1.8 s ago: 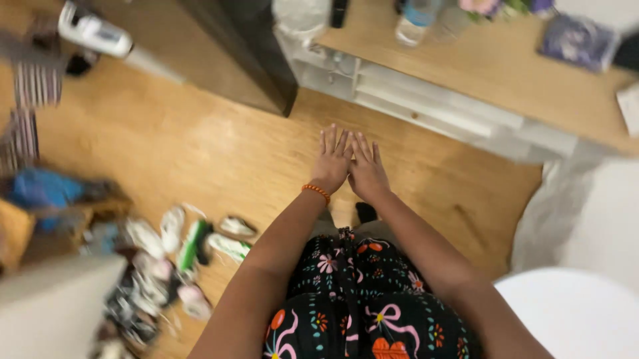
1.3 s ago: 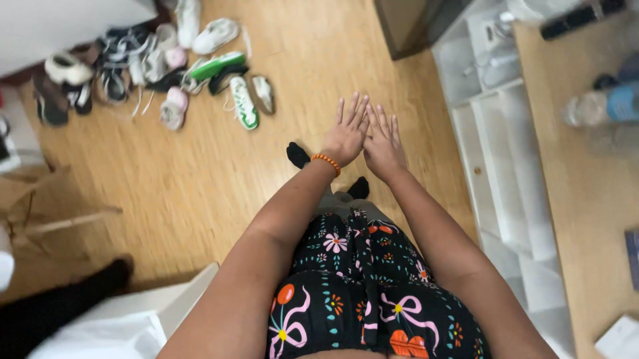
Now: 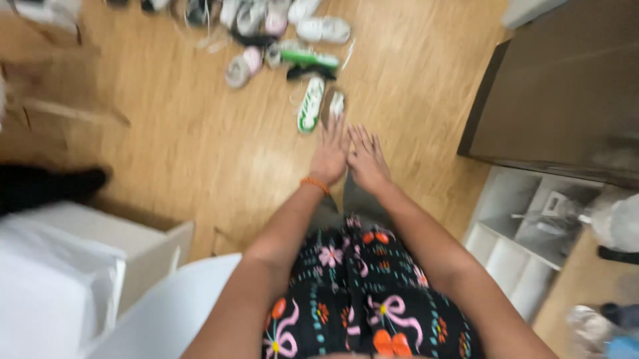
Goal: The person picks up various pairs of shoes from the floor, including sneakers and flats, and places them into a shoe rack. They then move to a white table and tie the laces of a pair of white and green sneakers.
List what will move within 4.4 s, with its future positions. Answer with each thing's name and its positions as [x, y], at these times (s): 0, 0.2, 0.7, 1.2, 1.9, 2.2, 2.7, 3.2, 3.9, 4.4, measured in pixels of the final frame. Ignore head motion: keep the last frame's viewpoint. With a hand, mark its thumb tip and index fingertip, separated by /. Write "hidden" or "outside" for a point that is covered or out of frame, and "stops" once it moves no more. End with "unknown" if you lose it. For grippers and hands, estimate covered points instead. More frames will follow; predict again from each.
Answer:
white and green sneaker: [310, 105] [310, 105] [310, 105] [310, 105] [310, 105] [310, 105] [310, 105] [314, 111] [286, 116] [268, 131]
white and green sneaker: [309, 58] [309, 58] [309, 58] [309, 58] [309, 58] [309, 58] [309, 58] [309, 68] [300, 89] [286, 107]
left hand: [347, 155]/[348, 134] [343, 132]/[339, 107] [348, 117]/[343, 93] [324, 105]/[302, 77] [272, 101]/[247, 78] [271, 88]/[247, 63] [289, 96]/[285, 89] [322, 115]/[320, 109] [294, 119]/[292, 112] [282, 141]/[280, 133]
right hand: [355, 175]/[354, 168] [354, 148]/[347, 140] [360, 123]/[346, 111] [335, 113]/[315, 89] [283, 96]/[282, 68] [288, 84]/[287, 58] [308, 84]/[308, 63] [322, 83]/[320, 63] [306, 107]/[306, 97] [294, 130]/[295, 121]

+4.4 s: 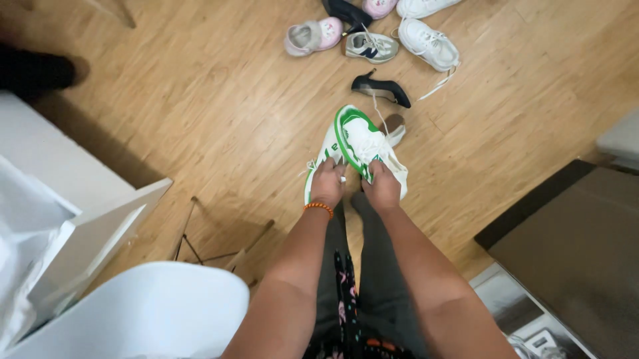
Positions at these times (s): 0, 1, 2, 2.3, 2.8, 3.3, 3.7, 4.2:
white and green sneaker: [326, 155] [321, 335] outside outside stops
white and green sneaker: [367, 148] [339, 309] outside outside stops
left hand: [341, 182]/[344, 172] [341, 351]/[335, 344] outside outside outside [374, 310]/[366, 284] [385, 275]/[383, 246] [356, 228]/[358, 191]
right hand: [364, 181]/[371, 172] [364, 339]/[362, 330] outside outside outside [400, 293]/[399, 269] [410, 267]/[412, 244] [389, 223]/[395, 203]

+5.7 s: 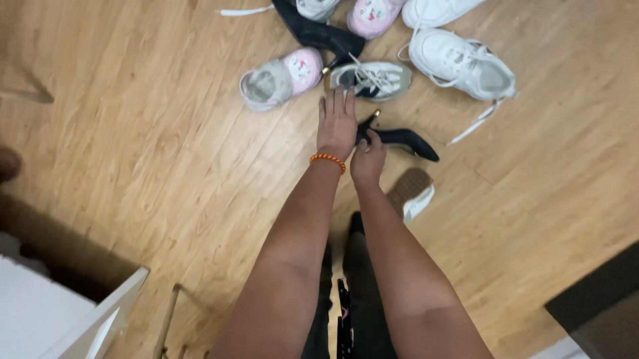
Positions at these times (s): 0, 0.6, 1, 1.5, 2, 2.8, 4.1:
black high-heeled shoe: [397, 141] [411, 120] [396, 109] outside outside outside outside
black high-heeled shoe: [319, 33] [319, 32] [358, 67] outside hidden outside outside
left hand: [349, 117]/[347, 85] [354, 57]/[353, 37] [359, 141]/[367, 135] outside outside outside outside
right hand: [362, 139]/[367, 128] [378, 117]/[399, 110] [355, 156]/[382, 133] outside outside outside outside

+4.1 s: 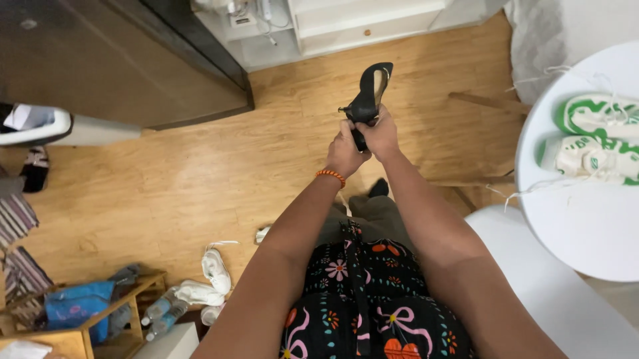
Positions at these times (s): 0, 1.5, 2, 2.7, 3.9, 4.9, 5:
black high-heeled shoe: [370, 92] [531, 8] outside outside outside stops
black high-heeled shoe: [358, 135] [499, 3] outside outside outside outside outside
left hand: [371, 152]/[351, 127] [472, 72]/[469, 51] [497, 24]/[498, 5] outside outside outside outside
right hand: [359, 125]/[368, 111] [481, 70]/[489, 63] [504, 29]/[512, 18] outside outside [476, 5]/outside [474, 6]/outside

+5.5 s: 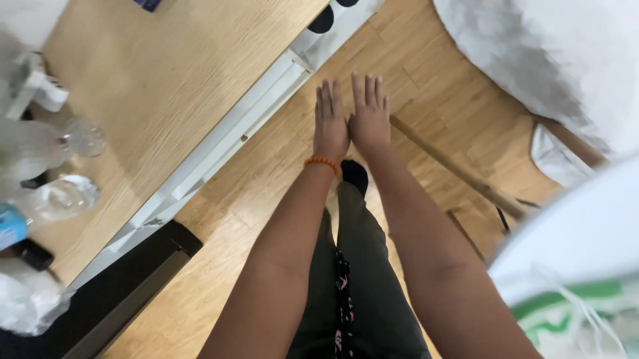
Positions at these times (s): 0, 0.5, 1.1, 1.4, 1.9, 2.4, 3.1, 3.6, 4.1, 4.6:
left hand: [342, 117]/[333, 81] [329, 262]/[338, 227] [304, 342]/[286, 327] outside outside outside outside outside outside outside
right hand: [350, 116]/[359, 72] [345, 260]/[353, 226] [319, 332]/[300, 322] outside outside outside outside outside outside outside

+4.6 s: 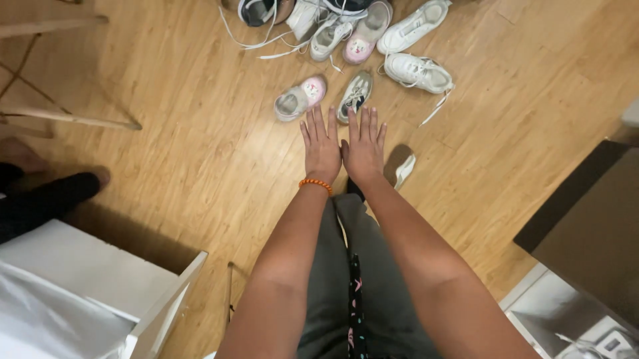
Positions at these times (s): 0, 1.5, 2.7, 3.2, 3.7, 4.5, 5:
pink fur-lined clog: [301, 98] [339, 90] [491, 342] outside outside outside outside
pink fur-lined clog: [367, 32] [374, 94] outside outside outside outside outside
left hand: [342, 142]/[330, 106] [348, 113]/[353, 107] [459, 354]/[462, 352] outside outside outside outside
right hand: [344, 144]/[353, 108] [366, 119]/[365, 114] outside outside outside outside outside

